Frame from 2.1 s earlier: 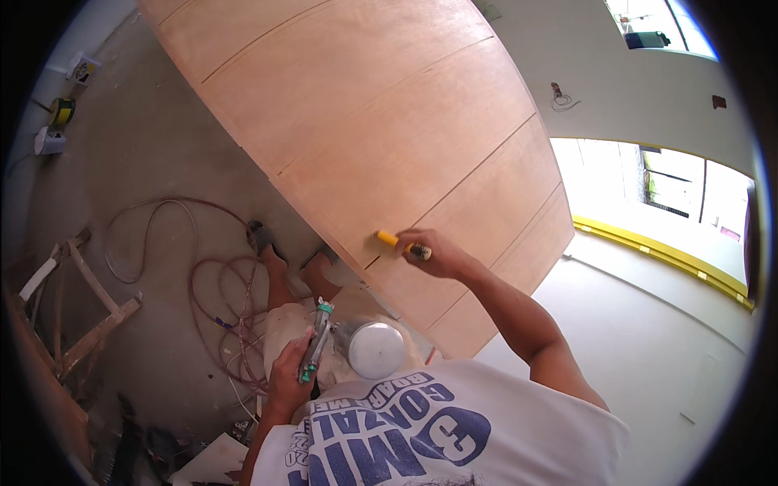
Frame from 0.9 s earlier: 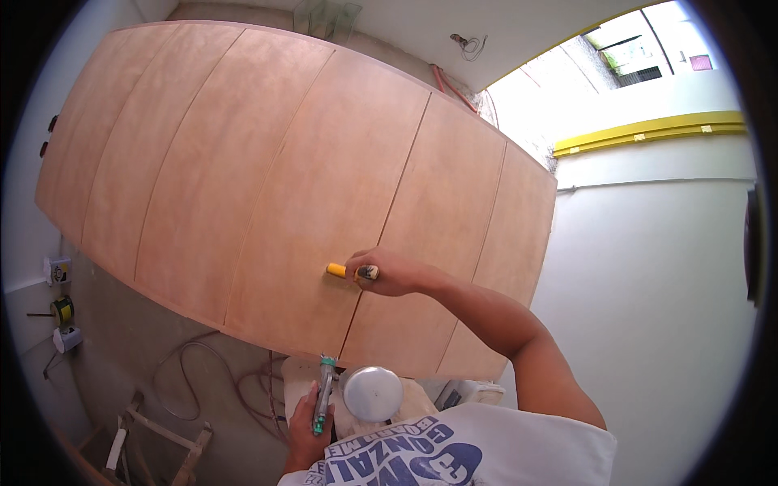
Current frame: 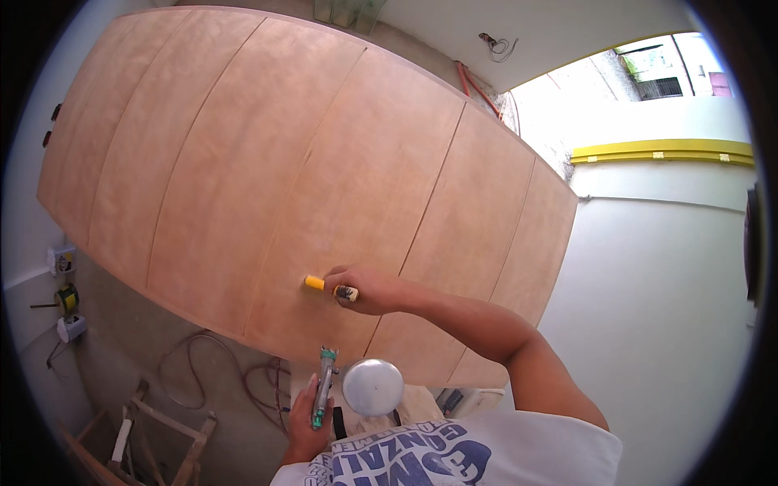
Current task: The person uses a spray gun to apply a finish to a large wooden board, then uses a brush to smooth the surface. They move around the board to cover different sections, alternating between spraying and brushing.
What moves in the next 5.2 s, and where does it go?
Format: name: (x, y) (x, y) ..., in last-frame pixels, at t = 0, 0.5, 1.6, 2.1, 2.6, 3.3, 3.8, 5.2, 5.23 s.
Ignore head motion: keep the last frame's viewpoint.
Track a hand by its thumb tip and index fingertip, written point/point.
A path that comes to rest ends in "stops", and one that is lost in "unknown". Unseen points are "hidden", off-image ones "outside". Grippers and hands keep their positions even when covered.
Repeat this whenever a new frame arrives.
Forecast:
yellow-handled paint brush: (325, 287) (331, 175) (367, 35) (411, 36) (397, 60) (439, 38) (446, 60) (427, 127) (430, 136)
spray gun with metal cup: (345, 386) (315, 375) (299, 318) (309, 318) (330, 326) (329, 326) (342, 331) (385, 334) (384, 333)
left hand: (331, 400)/(314, 375) (306, 391)/(286, 364) (291, 336)/(271, 303) (298, 334)/(281, 300) (315, 341)/(301, 310) (314, 341)/(298, 310) (321, 348)/(311, 314) (371, 352)/(356, 322) (372, 351)/(356, 320)
right hand: (345, 282)/(336, 277) (341, 188)/(335, 183) (377, 27)/(374, 25) (412, 42)/(407, 38) (403, 75)/(398, 68) (434, 53)/(432, 49) (442, 79)/(438, 74) (449, 118)/(443, 112) (451, 125)/(443, 120)

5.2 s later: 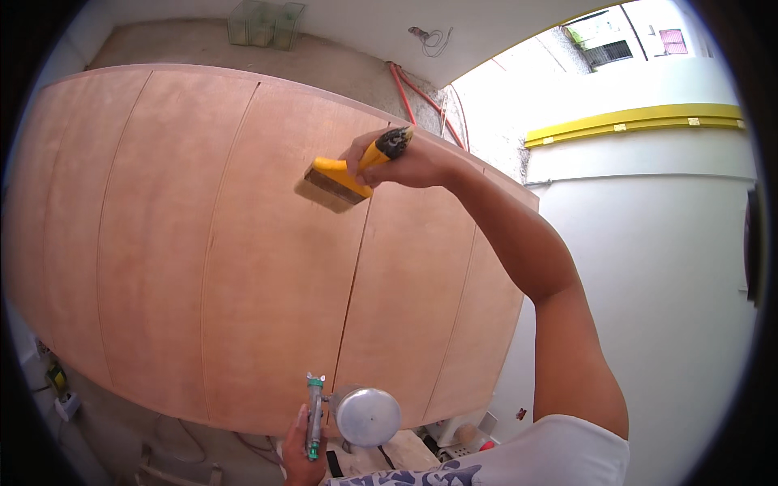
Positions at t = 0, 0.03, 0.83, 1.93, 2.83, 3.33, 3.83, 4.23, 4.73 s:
yellow-handled paint brush: (348, 175) (355, 183) (361, 81) (402, 51) (416, 363) (379, 465) (324, 485) outside outside
spray gun with metal cup: (338, 414) (337, 413) (349, 413) (292, 422) (320, 470) (334, 456) (365, 384) (388, 282) (409, 186)
left hand: (327, 434)/(306, 406) (327, 432)/(306, 405) (337, 433)/(320, 406) (280, 441)/(262, 413) (312, 485)/(299, 467) (324, 471)/(310, 453) (347, 412)/(331, 384) (365, 317)/(349, 281) (389, 219)/(377, 183)
right hand: (375, 157)/(366, 151) (380, 165)/(370, 158) (385, 78)/(378, 72) (387, 77)/(385, 69) (415, 374)/(420, 369) (374, 469)/(376, 463) outside outside outside/(284, 480)

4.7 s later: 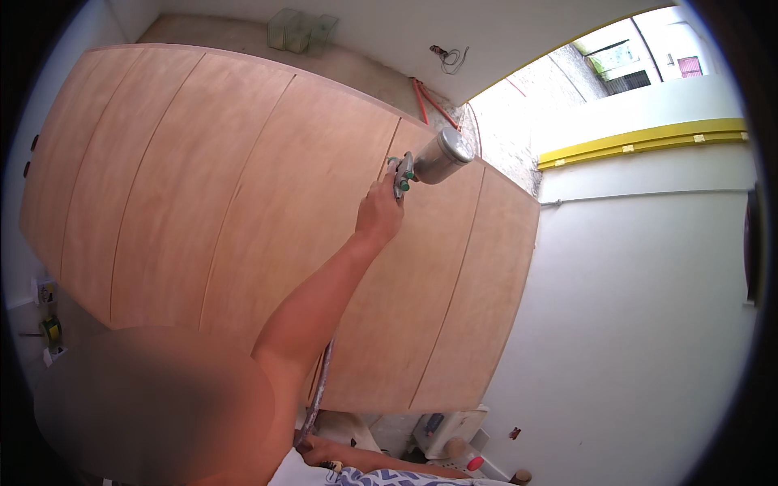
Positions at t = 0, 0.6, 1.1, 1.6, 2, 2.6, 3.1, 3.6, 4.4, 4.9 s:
yellow-handled paint brush: (333, 467) (355, 458) (369, 451) (370, 299) (395, 297) (348, 429) (397, 409) (396, 402) (335, 451) (434, 392)
spray gun with metal cup: (419, 166) (421, 147) (362, 324) (341, 469) (368, 475) (367, 480) outside outside outside outside
left hand: (400, 195)/(391, 163) (402, 171)/(394, 142) (341, 368)/(315, 329) (337, 485)/(320, 468) outside/(345, 472) outside/(345, 477) outside outside/(344, 485) outside outside/(384, 484)
right hand: (303, 464)/(270, 450) (290, 458)/(272, 447) (368, 450)/(361, 448) (364, 330)/(360, 324) (391, 318)/(387, 315) (369, 405)/(365, 403) (397, 421)/(396, 416) (397, 422)/(392, 419) (353, 456)/(347, 454) (438, 402)/(433, 400)

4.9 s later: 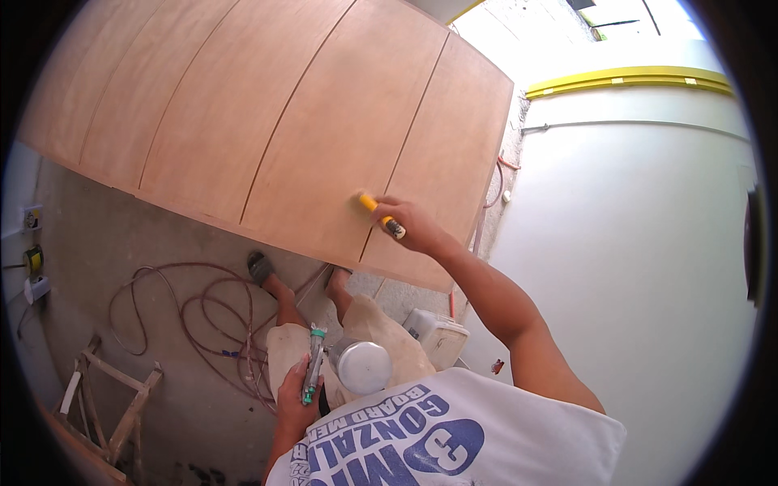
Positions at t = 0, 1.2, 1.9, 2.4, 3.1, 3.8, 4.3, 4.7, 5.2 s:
yellow-handled paint brush: (377, 211) (367, 177) (337, 121) (303, 131) outside outside outside (369, 48) outside
spray gun with metal cup: (336, 366) (372, 299) (345, 264) (322, 229) (324, 140) (341, 129) (362, 155) (356, 161) (372, 156)
left hand: (322, 380)/(308, 355) (355, 324)/(341, 290) (330, 286)/(312, 252) (308, 250)/(289, 216) (304, 161)/(288, 127) (316, 148)/(304, 119) (334, 178)/(326, 145) (329, 182)/(320, 151) (342, 177)/(334, 142)
right hand: (382, 228)/(376, 225) (379, 180)/(372, 175) (350, 133)/(342, 129) (320, 126)/(315, 123) outside outside outside (379, 52)/(375, 48) outside

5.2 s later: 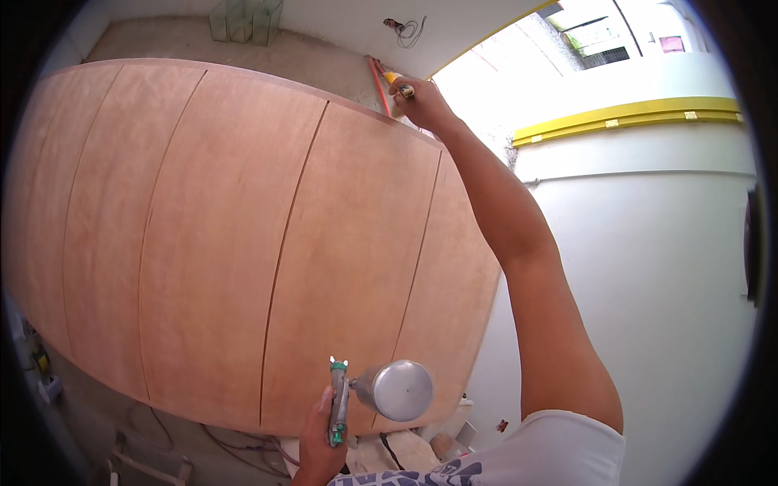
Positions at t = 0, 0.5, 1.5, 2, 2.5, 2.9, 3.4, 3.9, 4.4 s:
yellow-handled paint brush: (397, 87) (394, 163) (395, 103) (379, 288) (376, 270) (438, 123) (493, 108) (407, 105) (417, 49)
spray gun with metal cup: (366, 395) (359, 399) (382, 402) (387, 401) (386, 406) (389, 405) (390, 408) (381, 408) (394, 399)
left hand: (342, 421)/(325, 389) (337, 424)/(324, 393) (359, 424)/(353, 396) (365, 426)/(354, 396) (363, 430)/(355, 397) (370, 427)/(356, 398) (367, 428)/(356, 398) (362, 428)/(351, 399) (372, 425)/(359, 394)
right hand: (390, 103)/(388, 96) (404, 170)/(400, 166) (382, 117)/(379, 106) (393, 258)/(388, 254) (400, 260)/(396, 254) (436, 148)/(433, 143) (480, 120)/(480, 116) (422, 112)/(416, 106) (398, 71)/(398, 64)

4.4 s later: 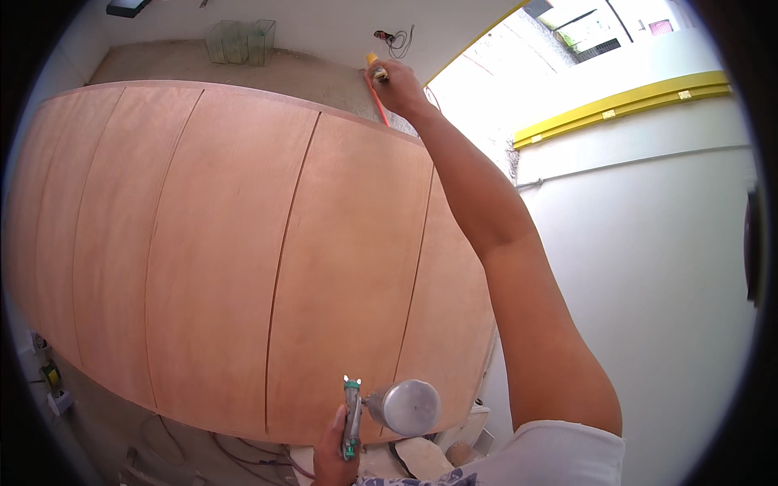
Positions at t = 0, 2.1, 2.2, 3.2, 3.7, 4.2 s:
yellow-handled paint brush: (376, 67) (382, 201) (385, 187) (460, 96) (418, 325) (320, 395)
spray gun with metal cup: (376, 412) (372, 391) (371, 389) (396, 295) (413, 196) (430, 124)
left hand: (355, 436)/(340, 406) (354, 416)/(337, 384) (354, 413)/(337, 381) (370, 315)/(356, 280) (393, 223)/(381, 189) (414, 146)/(406, 120)
right hand: (360, 92)/(360, 85) (372, 203)/(381, 192) (375, 190)/(384, 179) (452, 101)/(456, 99) (403, 308)/(389, 311) (310, 405)/(311, 406)

